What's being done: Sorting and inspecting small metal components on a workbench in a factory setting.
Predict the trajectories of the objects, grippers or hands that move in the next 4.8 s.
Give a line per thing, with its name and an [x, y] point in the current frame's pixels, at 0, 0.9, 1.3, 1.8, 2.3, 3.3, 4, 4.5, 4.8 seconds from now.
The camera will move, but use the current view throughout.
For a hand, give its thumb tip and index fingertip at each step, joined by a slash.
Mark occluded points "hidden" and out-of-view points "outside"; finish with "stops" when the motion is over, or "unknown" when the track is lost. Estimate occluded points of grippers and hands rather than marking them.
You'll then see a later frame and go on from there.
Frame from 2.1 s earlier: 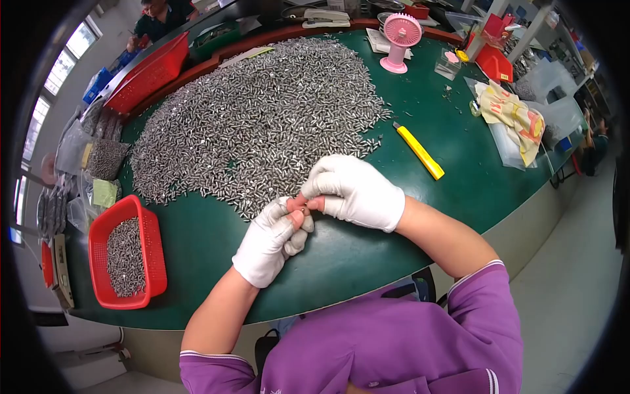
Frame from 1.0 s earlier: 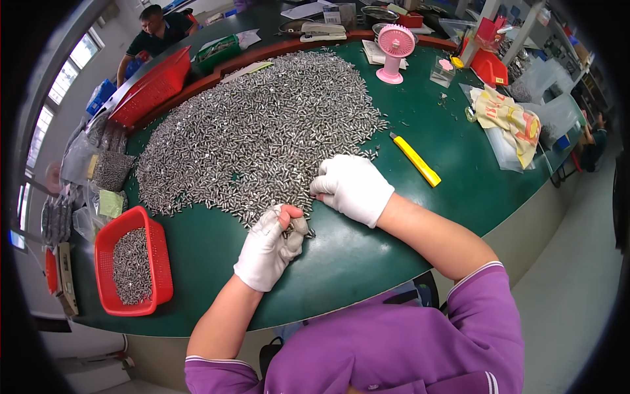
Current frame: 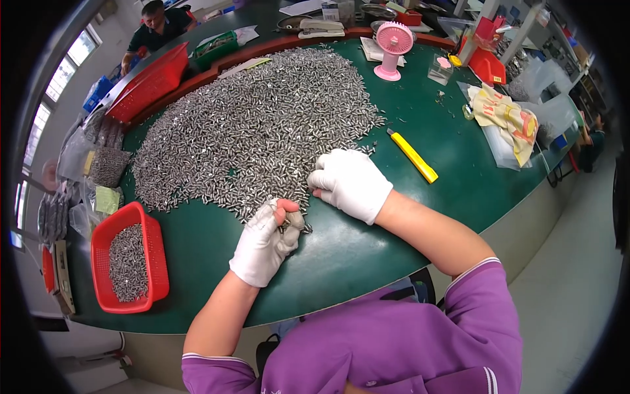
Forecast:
handful of small metal pins: [282, 226] [288, 226] [283, 222] [287, 228] [288, 229] [289, 227] [295, 230] [289, 227] [282, 223]
left hand: [279, 207]/[292, 207] [285, 207]/[296, 212] [275, 207]/[289, 207] [285, 210]/[293, 211] [288, 210]/[292, 211] [287, 209]/[301, 215] [302, 219]/[304, 219] [286, 207]/[296, 216] [271, 201]/[296, 206]
right hand: [316, 193]/[317, 186] [318, 180]/[311, 169] [328, 180]/[327, 175] [327, 188]/[330, 183] [326, 194]/[325, 188] [324, 178]/[322, 171] [306, 222]/[304, 210] [322, 175]/[318, 169] [326, 179]/[325, 174]

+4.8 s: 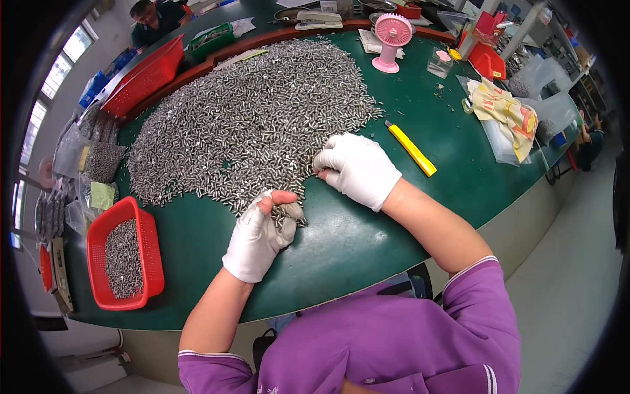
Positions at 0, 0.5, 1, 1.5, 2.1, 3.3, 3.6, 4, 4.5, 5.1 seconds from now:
handful of small metal pins: [278, 217] [285, 224] [287, 224] [281, 222] [278, 221] [280, 219] [278, 219] [281, 220] [291, 224] [278, 218]
left hand: [265, 194]/[292, 199] [286, 207]/[292, 205] [286, 203]/[299, 212] [280, 198]/[293, 203] [275, 196]/[291, 199] [273, 200]/[290, 205] [268, 198]/[284, 202] [277, 200]/[289, 204] [294, 213]/[298, 213] [268, 195]/[287, 200]
right hand: [323, 172]/[322, 167] [312, 178]/[312, 169] [314, 176]/[311, 169] [325, 176]/[320, 172] [320, 192]/[307, 184] [313, 194]/[306, 186] [321, 188]/[315, 182] [321, 187]/[320, 182] [304, 212]/[303, 201] [313, 198]/[312, 191]

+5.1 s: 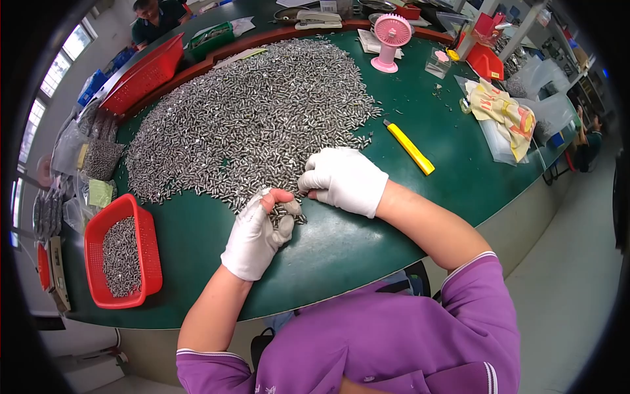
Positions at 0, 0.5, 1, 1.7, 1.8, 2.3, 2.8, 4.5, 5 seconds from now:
left hand: [266, 192]/[286, 197] [281, 201]/[287, 200] [280, 197]/[289, 203] [271, 195]/[281, 195] [277, 199]/[283, 196] [281, 200]/[290, 203] [262, 191]/[279, 192] [291, 207]/[295, 206] [272, 191]/[289, 201]
right hand: [312, 196]/[310, 189] [308, 191]/[307, 183] [308, 193]/[307, 184] [306, 193]/[309, 186] [305, 193]/[306, 186] [308, 190]/[305, 181] [307, 208]/[305, 201] [300, 209]/[295, 197] [308, 191]/[305, 185]

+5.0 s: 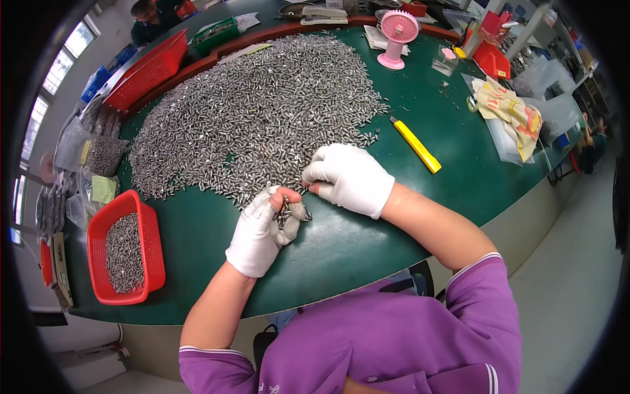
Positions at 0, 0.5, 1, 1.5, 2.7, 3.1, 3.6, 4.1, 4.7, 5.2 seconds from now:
left hand: [277, 187]/[294, 198] [287, 199]/[291, 195] [287, 197]/[296, 199] [263, 187]/[282, 194] [286, 194]/[299, 201] [286, 195]/[294, 192] [290, 200]/[299, 199] [281, 193]/[290, 197] [291, 199]/[294, 197] [262, 186]/[286, 189]
right hand: [314, 187]/[311, 181] [309, 195]/[306, 184] [312, 180]/[309, 173] [321, 182]/[319, 177] [310, 196]/[309, 187] [307, 190]/[308, 182] [319, 167]/[316, 161] [320, 178]/[323, 171] [303, 197]/[301, 185] [318, 195]/[304, 190]

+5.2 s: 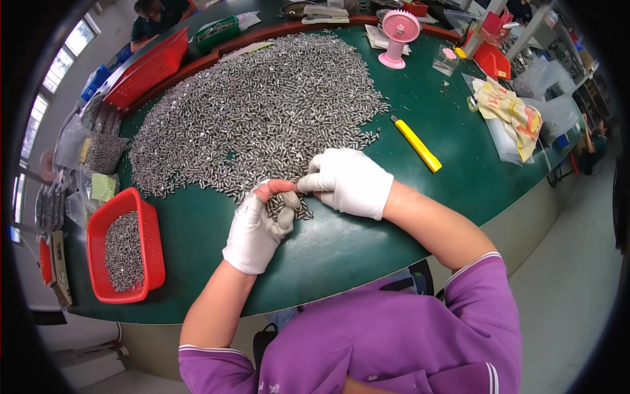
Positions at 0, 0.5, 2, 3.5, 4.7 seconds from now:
handful of small metal pins: [275, 205] [276, 205] [291, 213] [286, 214] [277, 209]
left hand: [263, 184]/[287, 187] [263, 184]/[285, 187] [296, 200]/[298, 193] [287, 194]/[293, 201] [271, 184]/[283, 189]
right hand: [318, 194]/[305, 188] [322, 183]/[317, 176] [304, 197]/[304, 184] [307, 182]/[305, 172] [321, 186]/[318, 177]

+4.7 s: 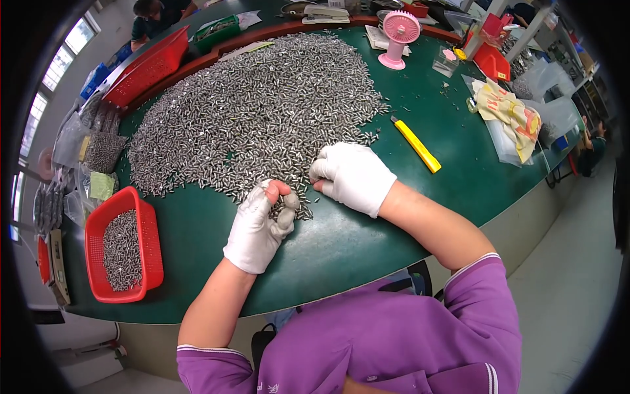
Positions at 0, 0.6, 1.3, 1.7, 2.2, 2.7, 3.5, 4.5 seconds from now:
handful of small metal pins: [277, 209] [286, 214] [290, 215] [285, 214] [289, 211] [283, 211] stops
left hand: [271, 184]/[283, 188] [288, 195]/[293, 196] [295, 198]/[298, 196] [286, 191]/[295, 201] [296, 201]/[299, 192] [279, 191]/[291, 198] [278, 190]/[285, 192] [283, 190]/[289, 193]
right hand: [321, 186]/[318, 177] [311, 185]/[308, 176] [311, 192]/[310, 179] [313, 193]/[309, 185] [300, 195]/[304, 189] [315, 193]/[314, 185] [316, 196]/[315, 190] [314, 202]/[313, 192]

